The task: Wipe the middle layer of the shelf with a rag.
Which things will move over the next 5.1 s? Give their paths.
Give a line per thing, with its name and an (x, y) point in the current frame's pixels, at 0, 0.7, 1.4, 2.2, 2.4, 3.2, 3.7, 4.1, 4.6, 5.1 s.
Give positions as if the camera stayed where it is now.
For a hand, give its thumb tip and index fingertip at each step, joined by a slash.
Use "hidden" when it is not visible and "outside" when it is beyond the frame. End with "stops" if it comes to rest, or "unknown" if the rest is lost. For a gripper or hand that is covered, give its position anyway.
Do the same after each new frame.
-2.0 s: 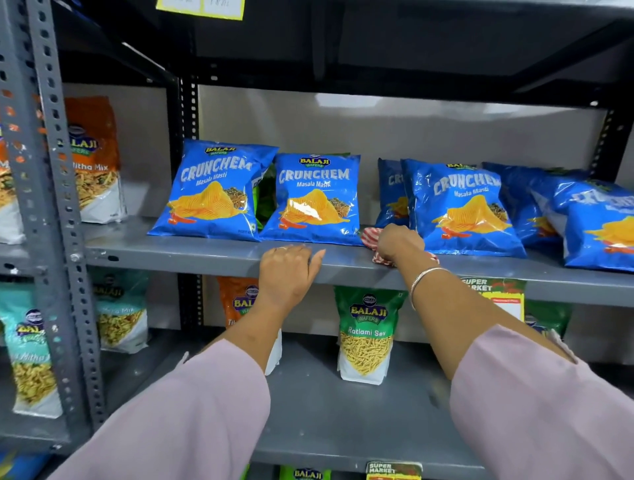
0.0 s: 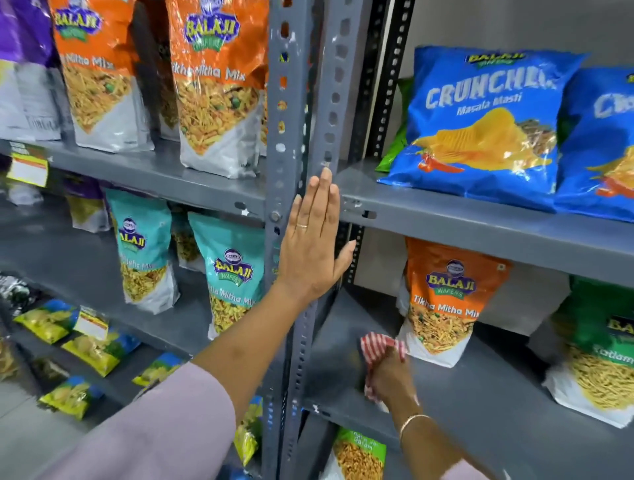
red and white checked rag: (381, 362) (366, 406) (372, 342) (350, 318) (343, 341) (340, 380) (411, 407) (473, 432) (483, 437) (487, 426)
left hand: (351, 235)/(331, 181) (346, 236)/(330, 183) (348, 237)/(331, 183) (341, 239)/(323, 184) (340, 240)/(323, 184) (338, 235)/(321, 181) (341, 231)/(321, 181) (334, 230)/(325, 182) (356, 239)/(324, 192) (462, 402)/(443, 350)
right hand: (381, 359)/(383, 328) (371, 408)/(348, 389) (360, 339)/(372, 319) (329, 309)/(332, 288) (330, 339)/(321, 318) (334, 394)/(327, 360) (402, 413)/(404, 379) (458, 430)/(474, 396) (462, 434)/(470, 398) (482, 436)/(471, 395)

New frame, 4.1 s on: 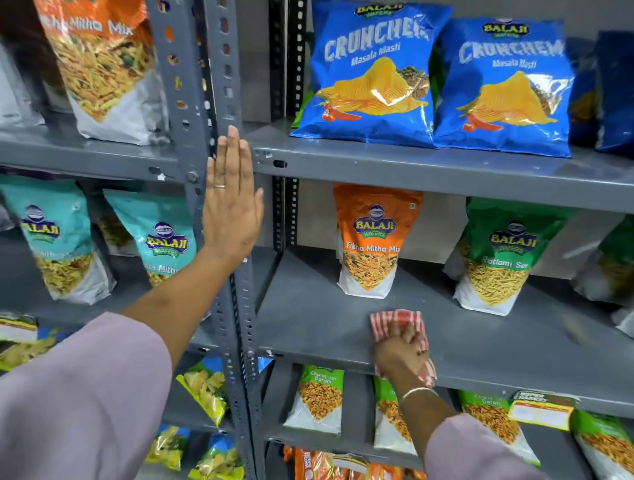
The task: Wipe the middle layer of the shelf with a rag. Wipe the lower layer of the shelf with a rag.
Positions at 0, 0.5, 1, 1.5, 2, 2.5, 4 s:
red and white checked rag: (401, 341) (408, 344) (411, 335) (428, 305) (408, 277) (437, 352) (452, 338)
left hand: (256, 185)/(236, 137) (277, 191)/(237, 148) (388, 319)/(370, 281) (405, 338)/(372, 328) (403, 343)/(370, 334) (394, 351)/(369, 340) (386, 353)/(369, 344)
right hand: (390, 343)/(401, 315) (392, 345)/(398, 317) (408, 343)/(399, 315) (416, 306)/(427, 285) (399, 277)/(397, 265) (435, 351)/(416, 337) (440, 343)/(439, 318)

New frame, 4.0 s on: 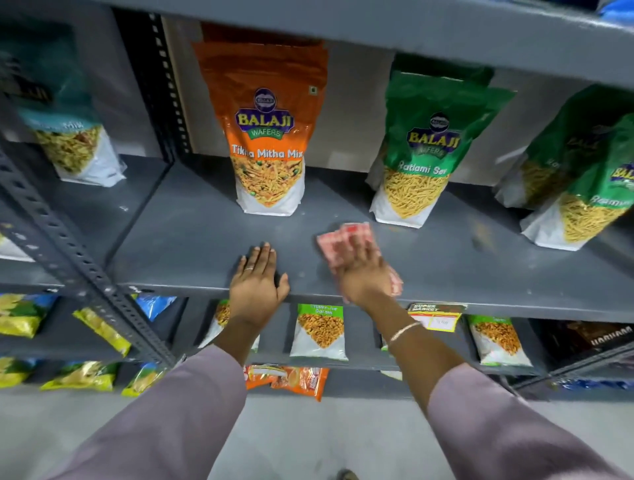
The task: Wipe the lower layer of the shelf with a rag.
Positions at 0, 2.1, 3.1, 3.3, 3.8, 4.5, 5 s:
red and white checked rag: (357, 255) (455, 204) (533, 317) (521, 262) (514, 271) (551, 278) (618, 289)
left hand: (280, 278)/(268, 267) (464, 279)/(431, 270) (457, 288)/(430, 275) (458, 290)/(431, 277) (474, 287)/(435, 259) (543, 291)/(500, 276) (575, 300)/(536, 286)
right hand: (343, 262)/(346, 234) (444, 201)/(447, 187) (541, 319)/(511, 310) (519, 263)/(503, 246) (506, 270)/(503, 246) (545, 280)/(535, 257) (618, 293)/(602, 266)

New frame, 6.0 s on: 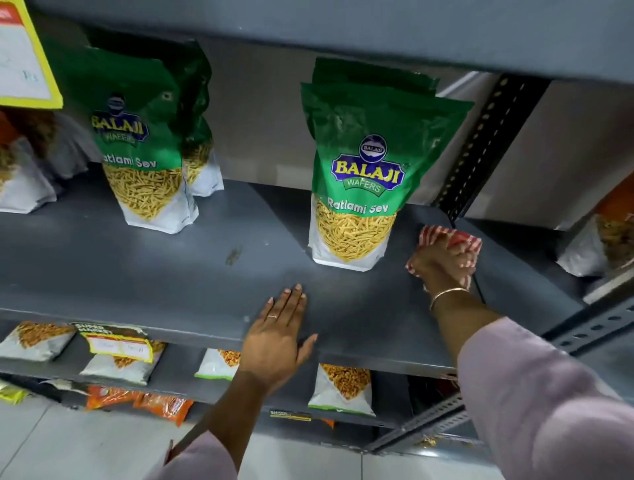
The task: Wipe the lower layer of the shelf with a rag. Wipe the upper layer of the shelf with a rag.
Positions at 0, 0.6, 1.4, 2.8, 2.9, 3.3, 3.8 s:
red and white checked rag: (448, 253) (417, 250) (415, 322) (342, 324) (332, 320) (94, 327) outside
left hand: (313, 319)/(296, 302) (313, 316)/(294, 301) (310, 328)/(291, 305) (297, 330)/(270, 279) (279, 313)/(250, 284) outside outside
right hand: (413, 256)/(451, 234) (393, 237)/(400, 230) (409, 333)/(401, 276) (350, 304)/(349, 292) (335, 300)/(335, 285) (83, 276)/(95, 263) outside

